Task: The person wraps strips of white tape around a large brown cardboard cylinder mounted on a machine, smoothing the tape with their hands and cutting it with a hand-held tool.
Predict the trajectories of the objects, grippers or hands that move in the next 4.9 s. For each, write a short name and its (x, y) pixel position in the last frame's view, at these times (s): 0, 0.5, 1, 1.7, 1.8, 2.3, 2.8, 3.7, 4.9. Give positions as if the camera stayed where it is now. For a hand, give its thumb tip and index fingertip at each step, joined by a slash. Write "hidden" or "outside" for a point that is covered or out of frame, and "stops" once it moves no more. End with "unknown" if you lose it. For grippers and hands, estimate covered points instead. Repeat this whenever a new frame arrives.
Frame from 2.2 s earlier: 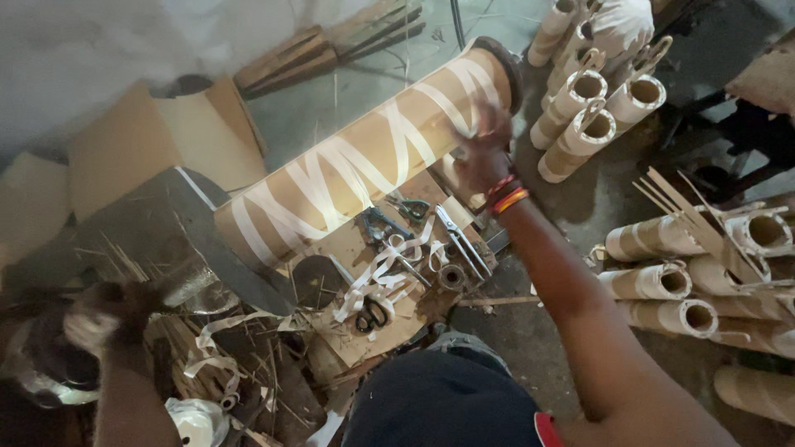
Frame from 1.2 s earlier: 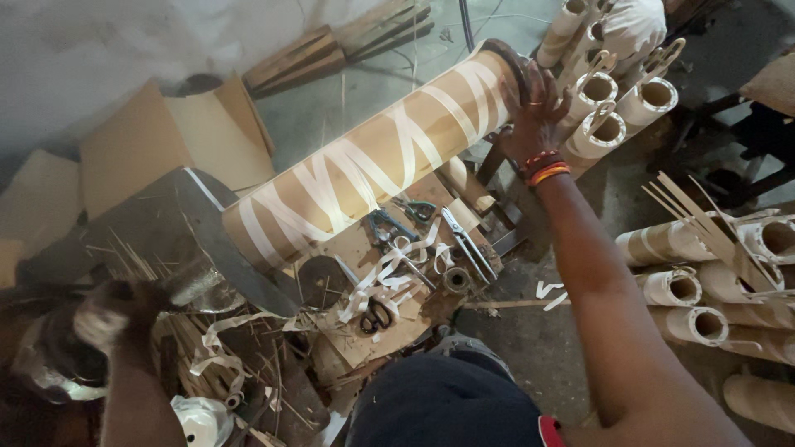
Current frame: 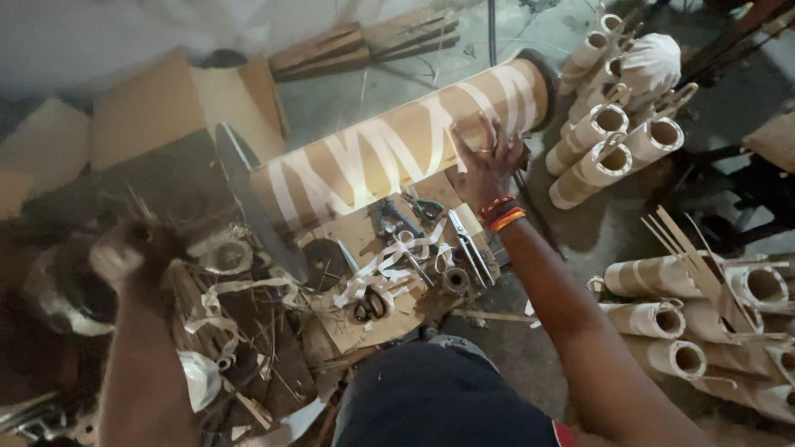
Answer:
large brown cardboard cylinder wrapped with white tape: (400, 147) (407, 146) (406, 149) (395, 125) (393, 118) (347, 135) (348, 136) (420, 140) (419, 138)
left hand: (147, 227)/(153, 237) (156, 230)/(155, 229) (161, 229)/(150, 238) (175, 216)/(164, 216) (179, 205)/(168, 208) (164, 211)/(146, 209) (165, 206)/(150, 205) (174, 223)/(170, 226) (174, 226)/(165, 230)
right hand: (453, 170)/(452, 127) (482, 152)/(456, 129) (468, 158)/(478, 116) (367, 234)/(346, 198) (333, 266)/(306, 243) (243, 276)/(222, 239) (272, 260)/(258, 248) (414, 191)/(413, 150) (440, 183)/(449, 151)

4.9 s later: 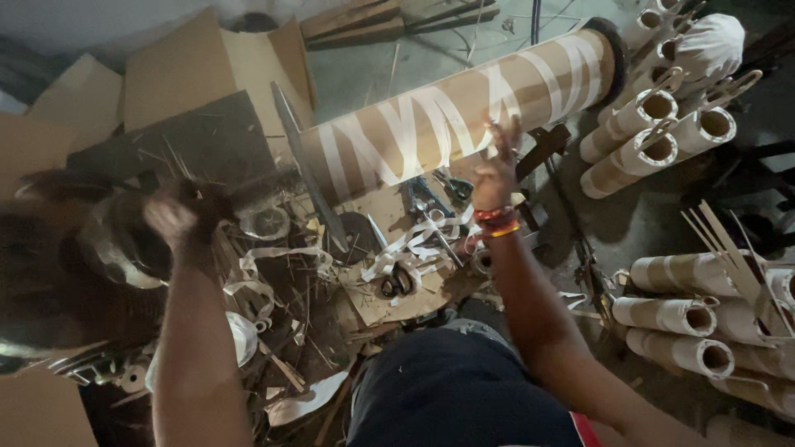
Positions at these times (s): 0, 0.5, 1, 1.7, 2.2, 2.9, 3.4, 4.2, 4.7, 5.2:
large brown cardboard cylinder wrapped with white tape: (457, 117) (459, 111) (469, 112) (459, 116) (461, 120) (465, 102) (457, 100) (461, 111) (447, 116) (450, 114)
left hand: (207, 190)/(197, 193) (206, 167)/(170, 154) (196, 177)/(192, 182) (201, 193)/(189, 190) (202, 189)/(176, 185) (200, 181)/(190, 183) (197, 185)/(194, 189) (198, 172)/(181, 166) (180, 183)/(180, 185) (193, 185)/(192, 202)
right hand: (479, 164)/(493, 130) (427, 159)/(448, 135) (417, 175)/(430, 130) (461, 157)/(493, 120) (473, 148)/(478, 117) (406, 181)/(393, 126) (368, 177)/(355, 146) (422, 168)/(436, 128) (460, 154)/(483, 111) (457, 149)/(498, 110)

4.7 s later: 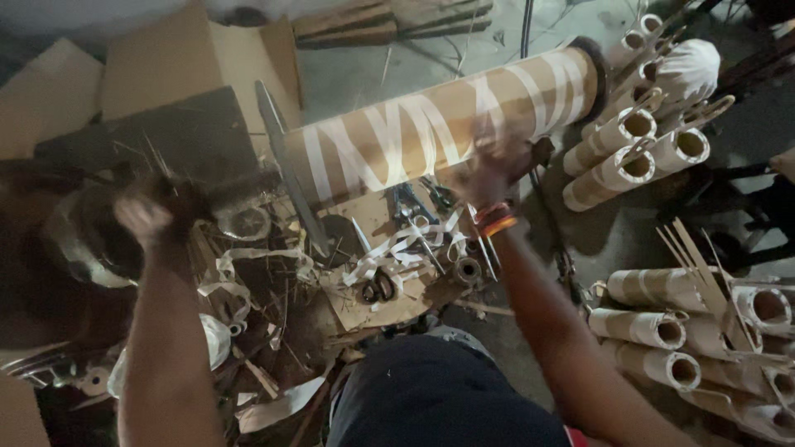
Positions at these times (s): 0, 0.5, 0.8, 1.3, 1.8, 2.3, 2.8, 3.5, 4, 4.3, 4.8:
large brown cardboard cylinder wrapped with white tape: (440, 128) (442, 126) (439, 126) (441, 123) (434, 118) (403, 114) (363, 106) (439, 100) (449, 116) (450, 113) (465, 117)
left hand: (171, 190)/(170, 193) (184, 192)/(183, 210) (185, 194)/(174, 196) (185, 194)/(174, 199) (192, 180)/(184, 180) (187, 175)/(174, 165) (172, 176)/(159, 169) (181, 189)/(170, 178) (180, 185)/(165, 183) (182, 184)/(161, 181) (192, 182)/(175, 175)
right hand: (452, 165)/(475, 123) (450, 160)/(490, 123) (448, 175)/(474, 134) (482, 149)/(489, 115) (474, 155)/(480, 112) (302, 305)/(272, 285) (270, 226)/(267, 225) (282, 280)/(265, 272) (360, 201)/(351, 156) (336, 220)/(321, 177) (347, 214)/(329, 167)

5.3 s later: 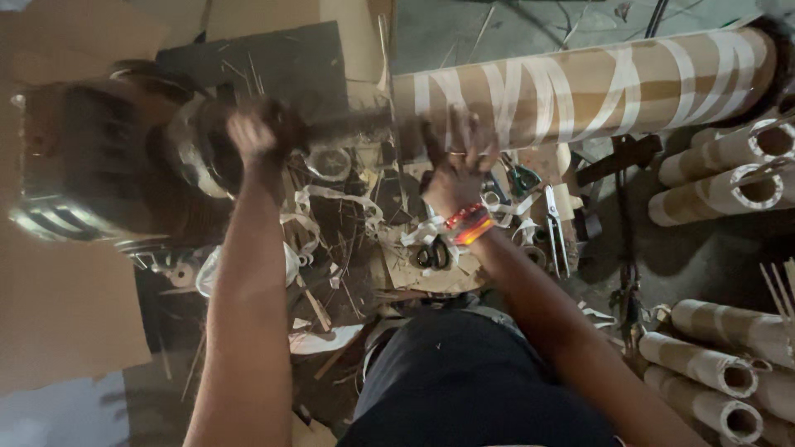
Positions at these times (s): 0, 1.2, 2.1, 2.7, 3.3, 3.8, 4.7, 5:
large brown cardboard cylinder wrapped with white tape: (578, 93) (571, 97) (562, 105) (562, 103) (568, 79) (558, 76) (549, 93) (494, 128)
left hand: (279, 110)/(253, 106) (274, 118)/(277, 117) (280, 111)/(280, 117) (282, 110)/(281, 116) (287, 116)/(281, 117) (272, 97)/(260, 96) (279, 94)/(277, 92) (274, 100)/(268, 99)
right hand: (411, 165)/(427, 122) (419, 176)/(407, 143) (423, 157)/(422, 126) (412, 154)/(421, 104) (394, 178)/(406, 102) (424, 114)/(377, 102) (412, 108)/(394, 108) (386, 126)/(383, 127)

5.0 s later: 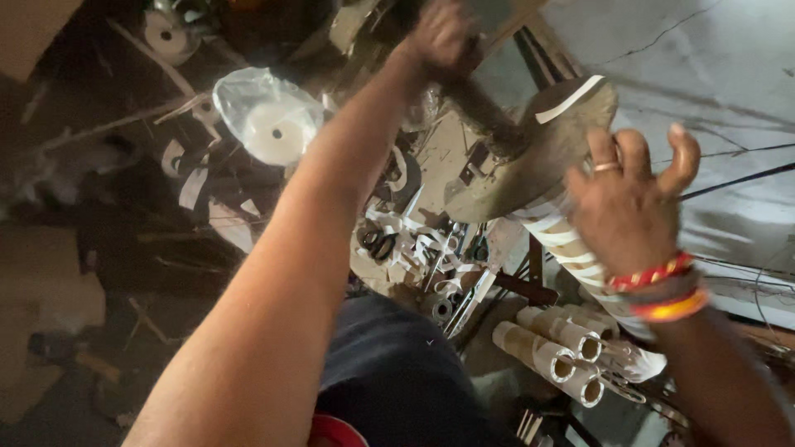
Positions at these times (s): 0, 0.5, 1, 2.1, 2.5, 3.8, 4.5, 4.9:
large brown cardboard cylinder wrapped with white tape: (590, 255) (618, 263) (617, 267) (616, 300) (621, 300) (632, 271) (627, 261) (635, 272)
left hand: (470, 37)/(473, 34) (478, 43)/(488, 37) (476, 44)/(491, 32) (480, 59)/(494, 50) (486, 62)/(497, 48) (482, 56)/(490, 42) (478, 49)/(486, 35) (482, 57)/(491, 46)
right hand: (575, 189)/(572, 188) (412, 141)/(438, 103) (406, 145)/(425, 128) (555, 228)/(561, 196) (584, 228)/(561, 201) (385, 200)/(398, 170) (422, 146)/(422, 144) (439, 176)/(436, 179)

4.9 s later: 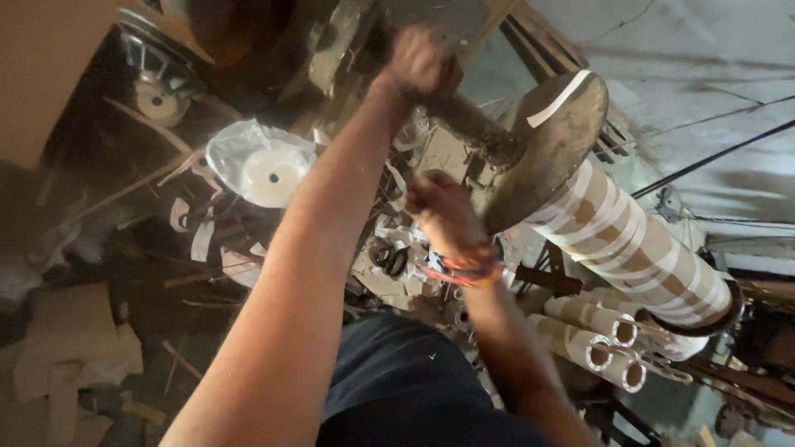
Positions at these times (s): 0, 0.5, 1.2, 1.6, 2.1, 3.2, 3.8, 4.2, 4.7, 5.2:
large brown cardboard cylinder wrapped with white tape: (627, 246) (601, 272) (601, 272) (605, 265) (625, 256) (593, 257) (585, 256) (582, 248) (583, 254) (581, 256)
left hand: (447, 56)/(453, 44) (449, 58)/(456, 47) (439, 62)/(442, 58) (435, 70)/(440, 59) (433, 77)/(418, 80) (417, 55)/(405, 57) (386, 42)/(379, 39) (380, 32)/(369, 39) (390, 40)/(380, 41) (394, 36)/(384, 45)
right hand: (420, 180)/(419, 183) (549, 208)/(537, 181) (550, 213)/(532, 179) (552, 254)/(548, 224) (505, 238)/(519, 211) (542, 222)/(603, 233) (492, 229)/(545, 240) (545, 239)/(528, 256) (538, 233)/(557, 279) (528, 234)/(521, 287)

